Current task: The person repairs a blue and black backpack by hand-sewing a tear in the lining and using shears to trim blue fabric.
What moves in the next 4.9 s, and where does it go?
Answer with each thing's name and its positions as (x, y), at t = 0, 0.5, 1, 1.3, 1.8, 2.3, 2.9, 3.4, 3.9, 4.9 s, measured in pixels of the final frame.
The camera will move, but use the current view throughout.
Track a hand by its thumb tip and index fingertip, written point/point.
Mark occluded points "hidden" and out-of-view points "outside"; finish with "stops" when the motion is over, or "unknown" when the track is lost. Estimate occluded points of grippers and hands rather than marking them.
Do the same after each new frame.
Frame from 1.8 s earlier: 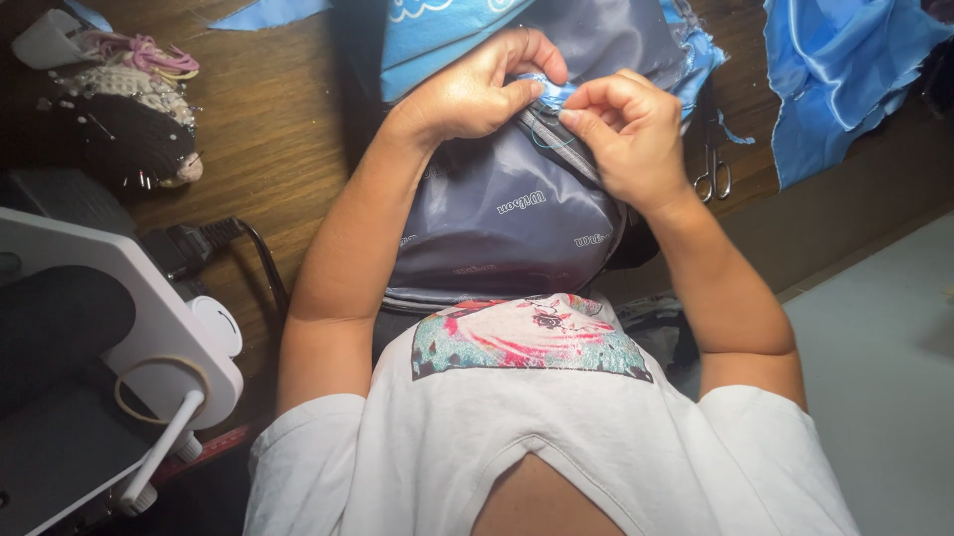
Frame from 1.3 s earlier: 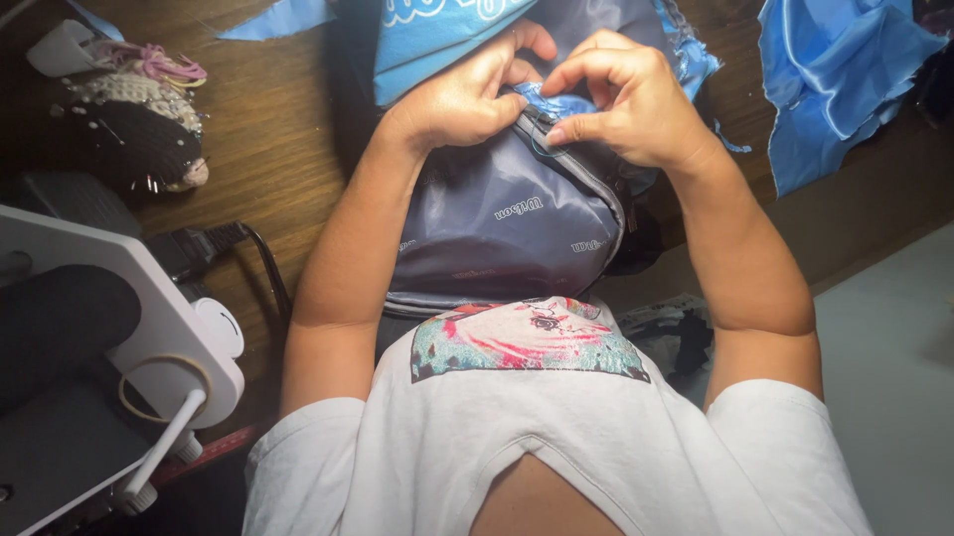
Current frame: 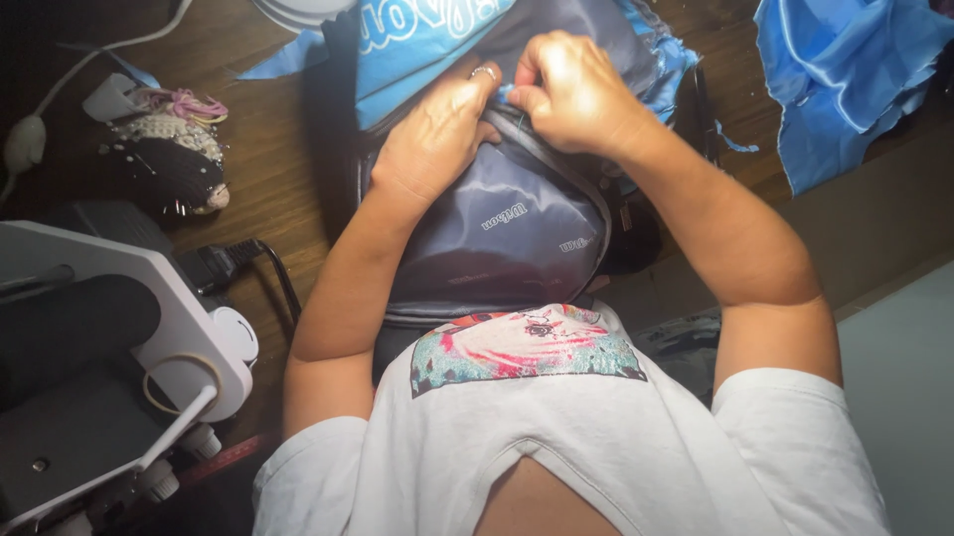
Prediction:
blue and black backpack with gray lining: (499, 161) (497, 166) (495, 172) (500, 173) (505, 221) (498, 206) (476, 190) (471, 190) (478, 162) (507, 190)
sewing needle with teal thread: (502, 95) hidden hidden hidden (517, 177) (533, 145) hidden hidden (503, 154) (520, 163)
left hand: (491, 137)/(492, 91) (471, 108)/(488, 113) (469, 123)/(486, 134) (477, 122)/(495, 122) (487, 182)/(493, 169) (504, 183)/(498, 145) (486, 129)/(484, 131) (487, 128)/(451, 136) (496, 79)/(476, 101) (515, 113)/(472, 123)
right hand: (511, 94)/(527, 93) (562, 34)/(578, 41) (536, 105)/(536, 97) (510, 123)/(520, 115) (524, 171)/(534, 182) (543, 149)/(544, 135) (518, 194)/(518, 179) (507, 204)/(471, 187) (526, 181)/(494, 179) (534, 185)/(515, 170)

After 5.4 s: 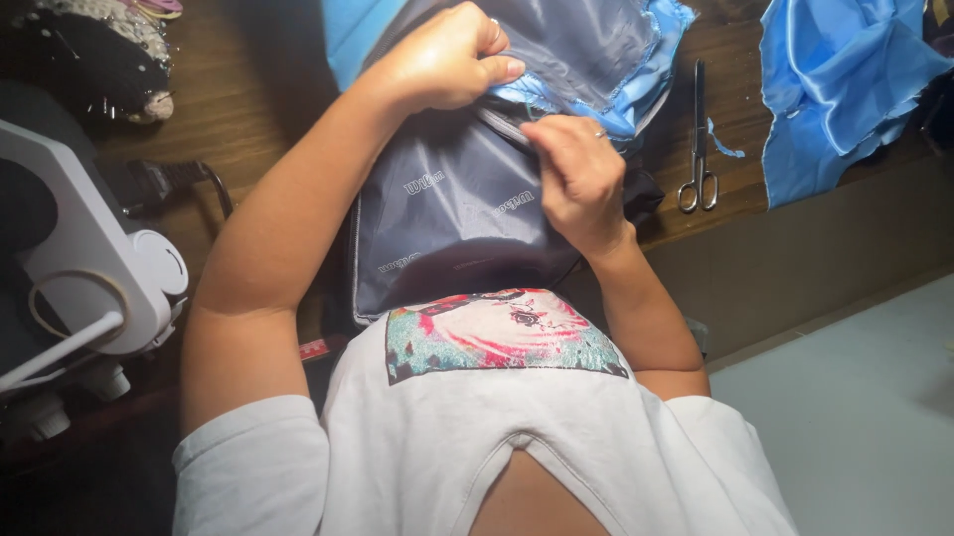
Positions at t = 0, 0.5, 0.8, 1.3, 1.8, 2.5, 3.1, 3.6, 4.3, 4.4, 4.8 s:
sewing needle with teal thread: (525, 121) (544, 141) (525, 106) (526, 101) (526, 100) (515, 95) (522, 98) (521, 96) (510, 90) (510, 94) (524, 108)
left hand: (519, 68)/(469, 71) (519, 58)/(471, 68) (518, 59)/(471, 69) (529, 60)/(472, 73) (528, 57)/(470, 64) (526, 58)/(472, 69) (526, 56)/(469, 64) (528, 55)/(469, 64) (528, 59)/(484, 72) (527, 58)/(489, 75) (526, 35)/(480, 65)
right hand: (539, 138)/(529, 125) (551, 151)/(552, 153) (535, 109)/(541, 108) (536, 101)/(541, 101) (536, 102)/(538, 108) (521, 97)/(533, 100) (529, 102)/(535, 107) (527, 99)/(534, 103) (517, 92)/(530, 91) (517, 96)/(532, 94) (525, 102)/(545, 100)

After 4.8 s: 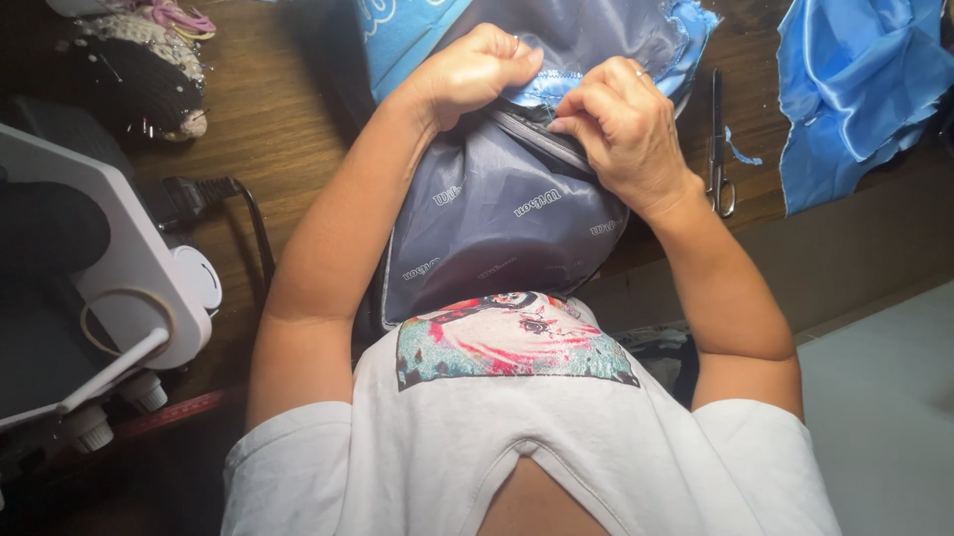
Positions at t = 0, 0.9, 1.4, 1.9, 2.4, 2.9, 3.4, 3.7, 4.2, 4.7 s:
blue and black backpack with gray lining: (511, 141) (507, 142) (503, 142) (503, 137) (502, 139) (502, 138) (502, 137) (501, 136) (496, 139) (484, 131)
sewing needle with teal thread: (547, 119) (513, 64) (526, 82) (541, 100) (531, 88) (523, 91) (521, 94) (531, 100) hidden hidden
left hand: (549, 47)/(504, 78) outside/(522, 46) (545, 64)/(492, 76) (515, 57)/(480, 72) (518, 52)/(492, 78) (520, 58)/(488, 78) (522, 54)/(494, 77) (521, 52)/(483, 74) outside/(475, 28) outside/(514, 68)
right hand: (549, 113)/(569, 112) (528, 71)/(531, 75) (537, 78)/(551, 79) (557, 95)/(553, 99) (547, 89)/(544, 91) (540, 95)/(536, 95) (533, 94)/(536, 90) (540, 84)/(551, 87) (512, 68)/(515, 64) (473, 39)/(485, 35)

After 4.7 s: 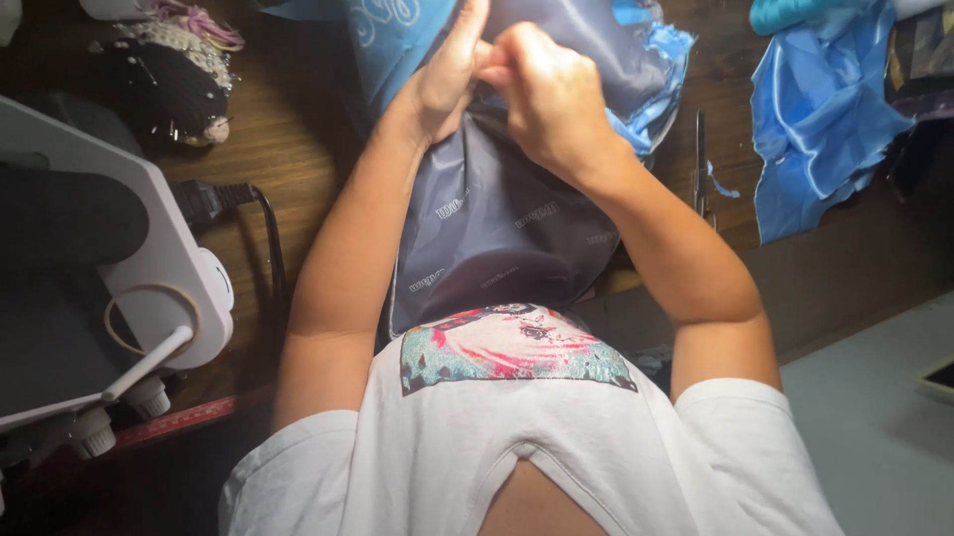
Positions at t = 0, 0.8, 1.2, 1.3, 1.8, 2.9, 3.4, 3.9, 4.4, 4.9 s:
sewing needle with teal thread: hidden (521, 113) (520, 117) (521, 121) (528, 112) (520, 124) (500, 102) (480, 81) hidden hidden
left hand: outside/(533, 93) (487, 104)/(501, 72) (497, 120)/(507, 77) (497, 125)/(510, 76) (513, 85)/(498, 58) (480, 84)/(499, 76) (466, 93)/(493, 60) (481, 99)/(472, 86) (501, 131)/(475, 112) (506, 133)/(450, 52)
right hand: (498, 65)/(510, 62) (534, 108)/(527, 112) (544, 109)/(531, 114) (549, 111)/(531, 116) (552, 109)/(535, 110) (522, 119)/(531, 108) (513, 97)/(511, 93) (500, 76)/(502, 77) (535, 80)/(531, 68) (504, 75)/(505, 74)

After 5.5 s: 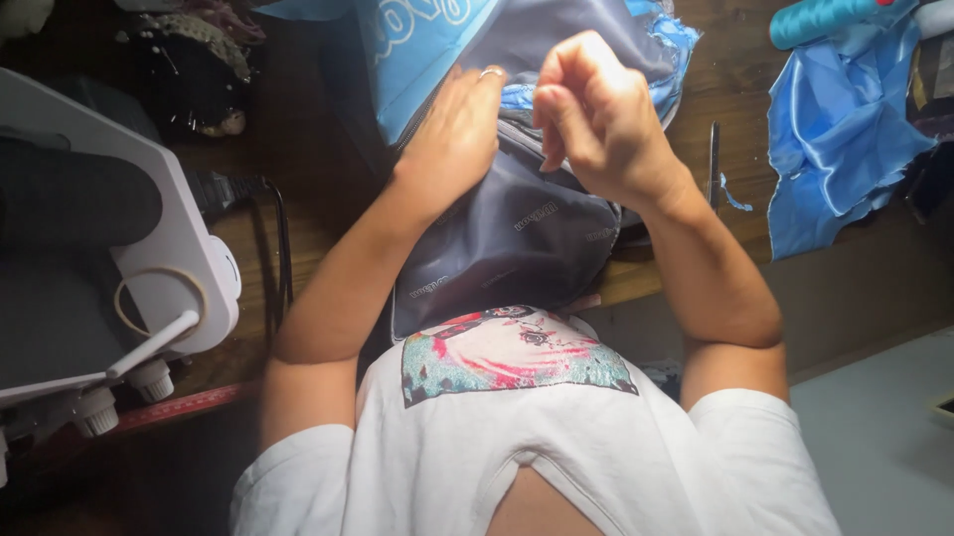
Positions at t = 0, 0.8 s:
left hand: (479, 105)/(498, 82) (498, 86)/(495, 95)
right hand: (551, 82)/(553, 92) (556, 148)/(528, 118)

